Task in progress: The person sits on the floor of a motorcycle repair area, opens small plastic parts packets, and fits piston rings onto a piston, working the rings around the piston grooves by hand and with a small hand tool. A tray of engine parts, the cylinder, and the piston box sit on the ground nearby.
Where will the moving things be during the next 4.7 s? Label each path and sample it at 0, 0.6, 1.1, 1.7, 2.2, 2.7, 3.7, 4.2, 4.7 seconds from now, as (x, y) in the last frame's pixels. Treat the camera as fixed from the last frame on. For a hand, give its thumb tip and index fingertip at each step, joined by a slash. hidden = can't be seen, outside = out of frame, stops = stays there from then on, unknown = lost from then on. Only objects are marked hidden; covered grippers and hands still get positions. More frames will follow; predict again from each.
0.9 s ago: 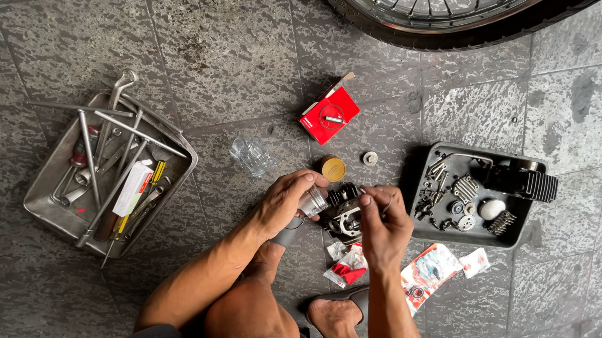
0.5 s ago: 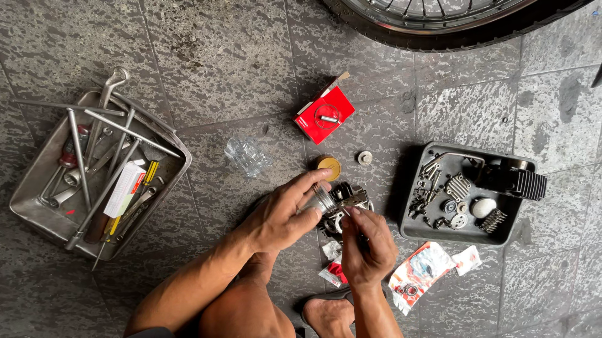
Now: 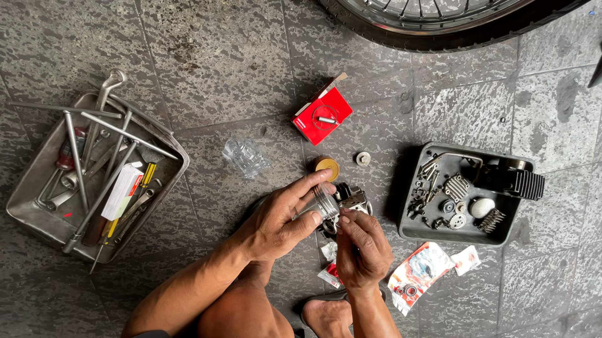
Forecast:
thin metal piston ring: (331, 204) (331, 204) (329, 201) (327, 199) (325, 193) (323, 192) (323, 191) (330, 195) (329, 198)
left hand: (317, 216)/(329, 171) (324, 219)/(335, 173) (328, 208)/(337, 175) (324, 196)/(334, 170) (323, 189)/(336, 169) (332, 186)/(339, 170) (341, 191)/(331, 168) (337, 190)/(340, 171) (335, 192)/(345, 176)
right hand: (330, 196)/(334, 188) (328, 195)/(332, 187) (326, 189)/(333, 186) (320, 188)/(325, 181) (285, 184)/(328, 161) (284, 186)/(325, 156) (287, 171)/(326, 144) (294, 163)/(342, 146) (287, 185)/(334, 155)

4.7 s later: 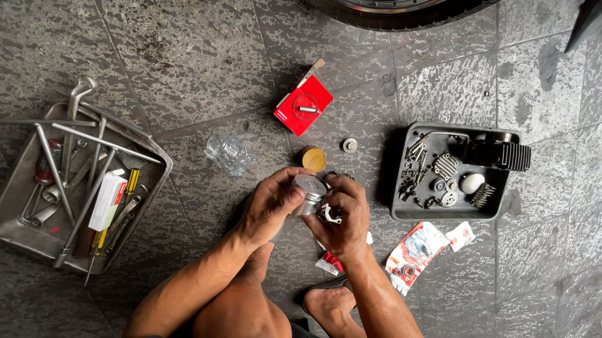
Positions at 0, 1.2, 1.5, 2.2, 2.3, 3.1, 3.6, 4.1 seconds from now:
silver metal piston: (307, 193) (304, 188) (313, 197) (313, 199) (313, 199) (310, 196) (300, 195) (286, 192)
thin metal piston ring: (309, 188) (305, 184) (315, 196) (315, 199) (315, 199) (312, 195) (302, 190) (289, 181)
left hand: (316, 181)/(328, 164) (309, 191)/(319, 154) (315, 209)/(325, 163) (311, 215)/(323, 171) (311, 214)/(323, 172) (307, 198)/(322, 162) (293, 188)/(322, 170) (265, 162)/(314, 178)
right hand: (264, 178)/(305, 143) (276, 195)/(316, 153) (294, 205)/(322, 158) (293, 215)/(323, 172) (293, 216)/(323, 173) (295, 203)/(321, 177) (301, 203)/(314, 187) (313, 207)/(316, 197)

